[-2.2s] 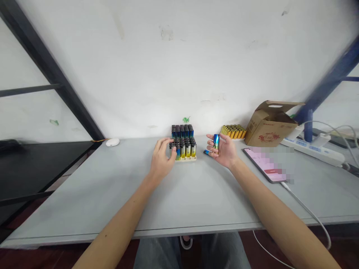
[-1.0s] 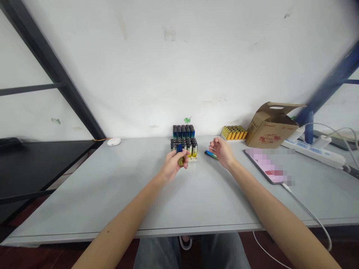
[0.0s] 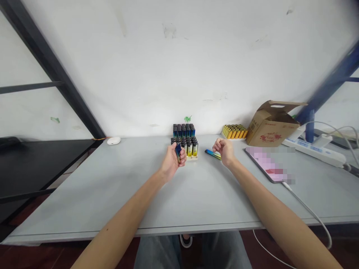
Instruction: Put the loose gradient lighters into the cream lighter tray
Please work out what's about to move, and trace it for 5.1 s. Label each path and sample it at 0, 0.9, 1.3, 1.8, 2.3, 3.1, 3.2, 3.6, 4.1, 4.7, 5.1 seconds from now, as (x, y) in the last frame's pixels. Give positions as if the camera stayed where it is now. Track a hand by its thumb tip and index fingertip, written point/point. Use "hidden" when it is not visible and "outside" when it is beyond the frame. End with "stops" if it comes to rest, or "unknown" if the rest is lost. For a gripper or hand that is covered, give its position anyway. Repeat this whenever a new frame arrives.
blue-yellow gradient lighter: (178, 152) (181, 155) (181, 155) (181, 156) (183, 154) (180, 149) (181, 152) (186, 157) (183, 155) stops
left hand: (176, 144)/(180, 154) (182, 149)/(184, 157) (181, 149)/(184, 157) (180, 147)/(183, 159) (186, 146)/(189, 152) (185, 149)/(187, 142) (188, 153)/(190, 146) (189, 158)/(188, 157) (189, 157)/(188, 154) (187, 155)/(185, 152) (185, 153)/(184, 149)
right hand: (219, 144)/(222, 148) (216, 142)/(218, 145) (217, 142)/(218, 145) (217, 143)/(218, 145) (217, 143)/(217, 145) (215, 142)/(213, 143) (215, 142)/(213, 143) (214, 142)/(212, 143) (212, 142)/(210, 144) stops

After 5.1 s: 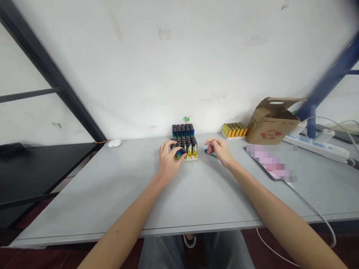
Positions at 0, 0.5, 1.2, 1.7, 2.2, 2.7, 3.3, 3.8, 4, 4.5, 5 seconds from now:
blue-yellow gradient lighter: (211, 154) (211, 154) (211, 151) (209, 144) (210, 145) (209, 146) (195, 155) (184, 155) (182, 156) stops
left hand: (184, 154)/(183, 149) (183, 153)/(182, 149) (181, 152)/(180, 145) (179, 152)/(182, 148) (181, 153)/(184, 151) (193, 160)/(195, 160) (199, 159)/(201, 158) (183, 144)/(191, 157) (181, 143)/(184, 160) (179, 149)/(182, 158) (180, 150)/(183, 158)
right hand: (210, 143)/(207, 145) (210, 144)/(205, 146) (209, 152)/(209, 150) (204, 145)/(207, 143) (208, 136)/(204, 138) (211, 138)/(201, 139) (198, 147)/(189, 146) (208, 139)/(199, 144) (208, 140)/(200, 145) stops

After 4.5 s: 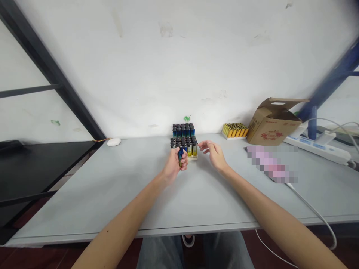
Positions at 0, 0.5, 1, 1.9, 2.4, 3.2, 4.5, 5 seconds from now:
blue-yellow gradient lighter: (181, 157) (182, 157) (184, 158) (197, 151) (193, 151) stops
left hand: (180, 148)/(182, 157) (181, 149)/(184, 158) (183, 149)/(187, 161) (200, 157)/(203, 161) (178, 151)/(183, 146) (181, 157)/(193, 149) (179, 160)/(174, 152) (180, 159)/(176, 154)
right hand: (207, 141)/(199, 147) (207, 141)/(199, 147) (208, 140)/(200, 146) (200, 149)/(195, 148) (193, 153)/(192, 149) (194, 154)/(190, 148) (192, 159)/(195, 148) (195, 163)/(195, 146)

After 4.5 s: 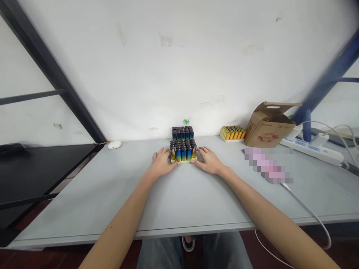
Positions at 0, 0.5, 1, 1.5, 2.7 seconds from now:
cream lighter tray: (183, 159) (183, 159) (189, 161) stops
left hand: (179, 162)/(174, 155) (179, 161)/(176, 156) (183, 165)/(179, 154) stops
right hand: (191, 161)/(194, 150) (194, 165)/(194, 148) (194, 164)/(198, 156) (197, 167)/(198, 155) (195, 166)/(201, 158)

